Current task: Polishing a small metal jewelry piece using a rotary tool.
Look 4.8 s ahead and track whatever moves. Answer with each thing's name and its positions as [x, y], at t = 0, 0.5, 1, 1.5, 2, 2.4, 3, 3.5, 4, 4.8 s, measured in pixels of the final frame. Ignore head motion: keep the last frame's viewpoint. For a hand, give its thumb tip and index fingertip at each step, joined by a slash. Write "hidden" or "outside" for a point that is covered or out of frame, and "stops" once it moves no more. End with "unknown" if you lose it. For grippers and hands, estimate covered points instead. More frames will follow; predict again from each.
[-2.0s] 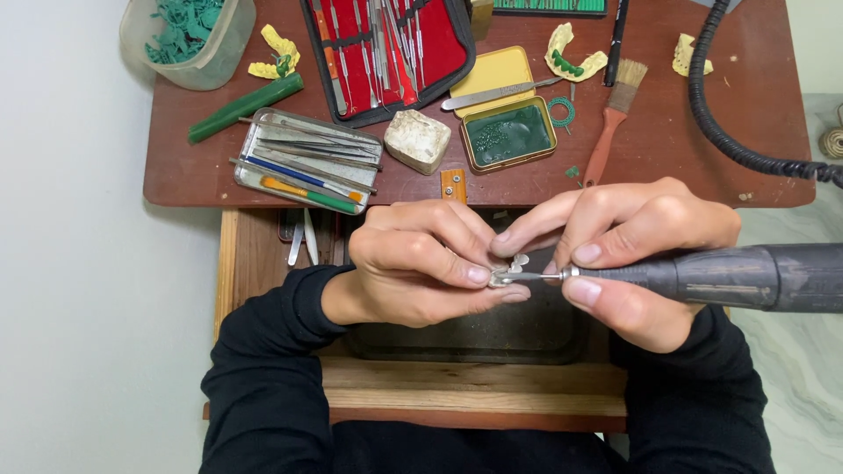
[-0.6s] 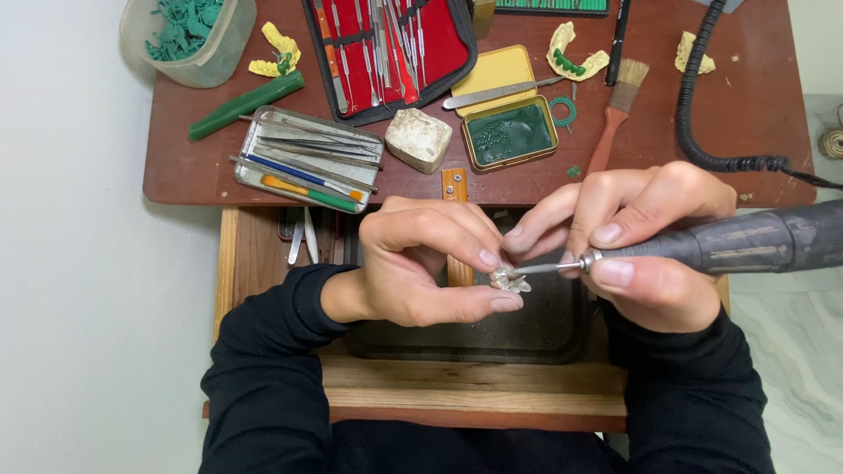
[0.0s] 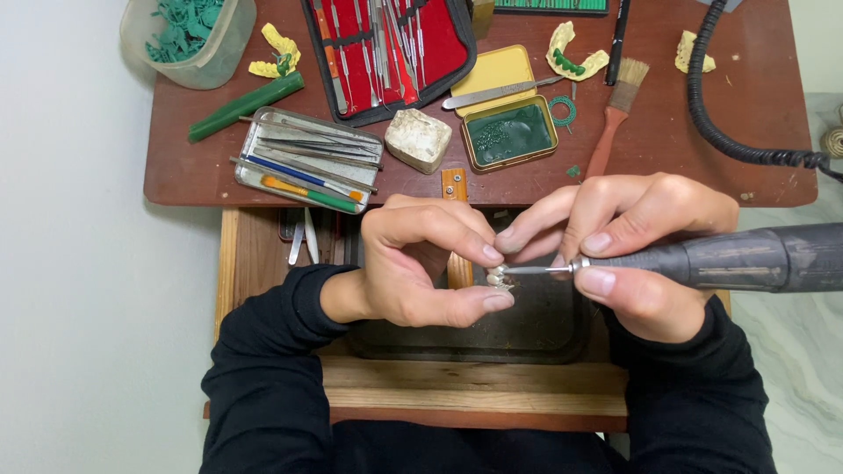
gray rotary tool with coiled cord: [711, 261] [713, 265] [719, 264] [711, 294] [702, 335] [695, 350] [710, 316] [690, 359] [693, 360] [707, 277]
left hand: [498, 301]/[486, 261] [497, 301]/[483, 264] [496, 300]/[485, 265] [498, 300]/[482, 265] [499, 300]/[478, 266] [498, 304]/[477, 269] [499, 305]/[476, 268] [497, 307]/[474, 276] [496, 306]/[473, 275] [501, 306]/[474, 266]
right hand: [590, 281]/[620, 250] [587, 283]/[620, 252] [608, 285]/[636, 250] [587, 295]/[623, 273] [574, 304]/[606, 292] [574, 308]/[601, 299] [595, 308]/[619, 280] [564, 318]/[595, 308] [571, 318]/[600, 312] [597, 288]/[618, 258]

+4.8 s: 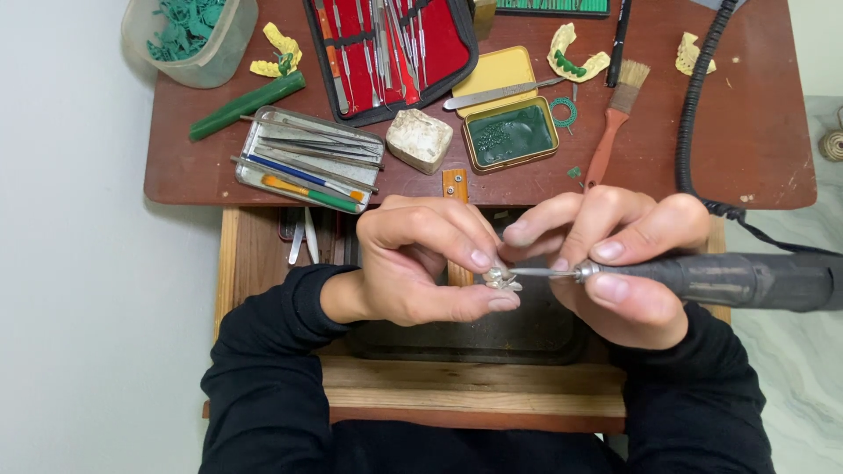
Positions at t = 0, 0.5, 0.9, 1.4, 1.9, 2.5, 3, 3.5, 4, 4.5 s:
gray rotary tool with coiled cord: [711, 279] [699, 282] [701, 282] [701, 284] [704, 284] [696, 293] [714, 283] [706, 297] [698, 299] [707, 317]
right hand: [600, 289]/[621, 259] [577, 289]/[603, 260] [579, 288]/[605, 262] [582, 290]/[604, 265] [589, 290]/[612, 264] [575, 294]/[596, 267] [598, 287]/[626, 260] [585, 296]/[615, 267] [575, 294]/[596, 270] [581, 303]/[611, 280]

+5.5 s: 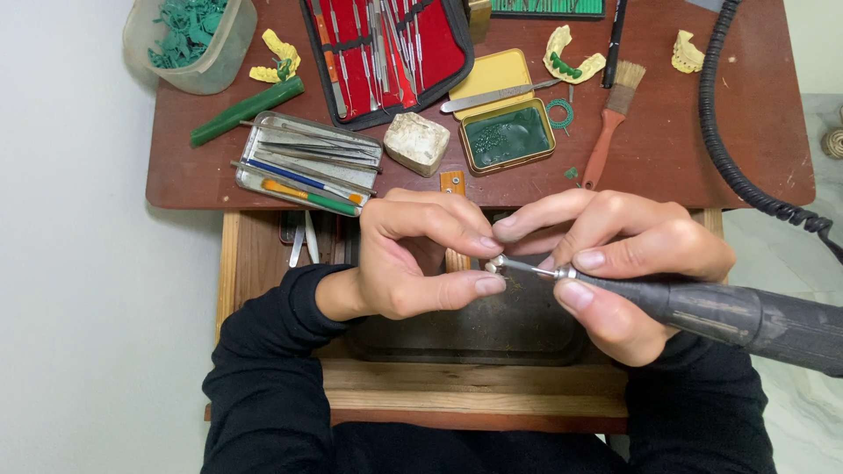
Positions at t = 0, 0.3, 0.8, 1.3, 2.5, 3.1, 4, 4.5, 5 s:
gray rotary tool with coiled cord: [695, 308] [701, 306] [739, 297] [738, 317] [704, 339] [702, 328] [709, 318] [711, 313] [710, 304]
small silver dental grill: [495, 265] [498, 264] [500, 267] [479, 260] [494, 291] [494, 289] stops
left hand: [490, 290]/[485, 255] [491, 285]/[491, 255] [482, 273]/[495, 239] [488, 283]/[484, 245] [494, 291]/[486, 281] [501, 289]/[489, 275] [499, 288]/[491, 268] [497, 286]/[489, 271] [496, 285]/[492, 262]
right hand: [569, 290]/[604, 268] [576, 287]/[608, 267] [631, 292]/[655, 263] [626, 304]/[665, 271] [579, 296]/[620, 289] [574, 294]/[619, 287] [585, 297]/[620, 281] stops

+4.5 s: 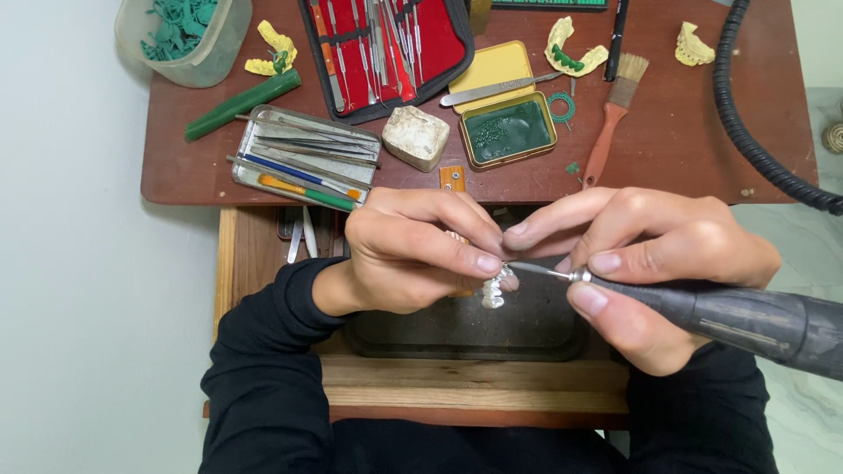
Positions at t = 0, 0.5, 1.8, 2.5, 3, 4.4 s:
gray rotary tool with coiled cord: [714, 312] [713, 302] [730, 314] [726, 313] [733, 314] [724, 328]
small silver dental grill: [494, 287] [495, 282] [501, 257] [492, 239] [483, 217] [492, 261]
left hand: [498, 285]/[490, 270] [496, 284]/[493, 260] [506, 276]/[498, 249] [494, 257]/[496, 258] [497, 255]/[484, 237] [492, 276]/[462, 267]
right hand: [586, 293]/[624, 279] [585, 291]/[621, 274] [605, 304]/[636, 279] [599, 298]/[634, 275] [611, 302]/[639, 277] [604, 296]/[636, 281]

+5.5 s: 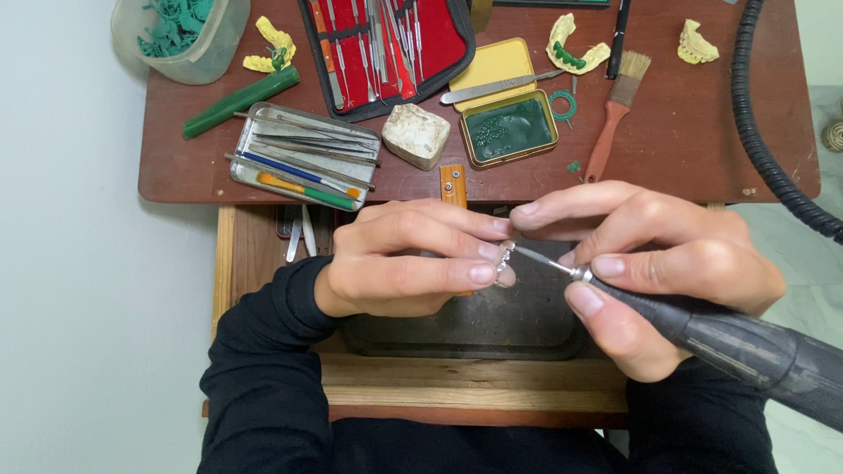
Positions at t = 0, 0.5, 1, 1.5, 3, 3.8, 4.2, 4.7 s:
gray rotary tool with coiled cord: [711, 334] [722, 333] [721, 334] [707, 334] [719, 325] [709, 326] [707, 321] [721, 316]
left hand: [503, 275]/[490, 272] [501, 284]/[474, 275] [505, 277]/[495, 282] [509, 277]/[471, 268] [502, 272]/[469, 264] [507, 277]/[470, 260] [507, 271]/[471, 258] [502, 278]/[462, 263]
right hand: [582, 285]/[624, 279] [596, 300]/[635, 291] [597, 306]/[633, 291] [576, 297]/[624, 295] [589, 298]/[616, 282] [574, 294]/[615, 291] [571, 290]/[605, 284] [592, 293]/[618, 282]

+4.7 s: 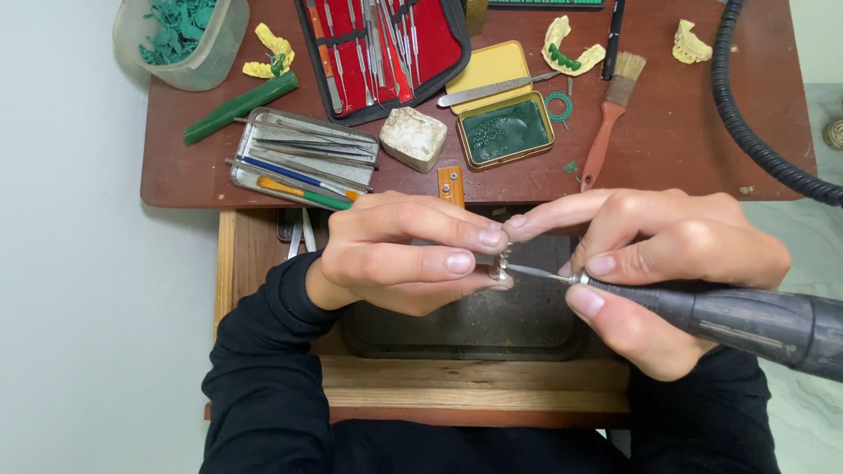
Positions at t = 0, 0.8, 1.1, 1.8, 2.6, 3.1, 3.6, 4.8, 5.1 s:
gray rotary tool with coiled cord: [714, 313] [704, 320] [724, 299] [710, 300] [706, 294] [705, 293] [725, 273] [709, 350] [720, 313]
left hand: [500, 278]/[459, 263] [499, 275]/[466, 261] [502, 279]/[469, 260] [503, 278]/[478, 250] [504, 278]/[486, 255] [504, 280]/[490, 258] [508, 277]/[494, 266] [502, 282]/[452, 268] [500, 281]/[454, 262]
right hand: [588, 292]/[613, 281] [569, 293]/[605, 284] [593, 287]/[623, 271] [578, 288]/[611, 276] [570, 286]/[604, 277] [567, 285]/[601, 275] [593, 288]/[631, 272] [587, 312]/[617, 297] [596, 296]/[624, 279]

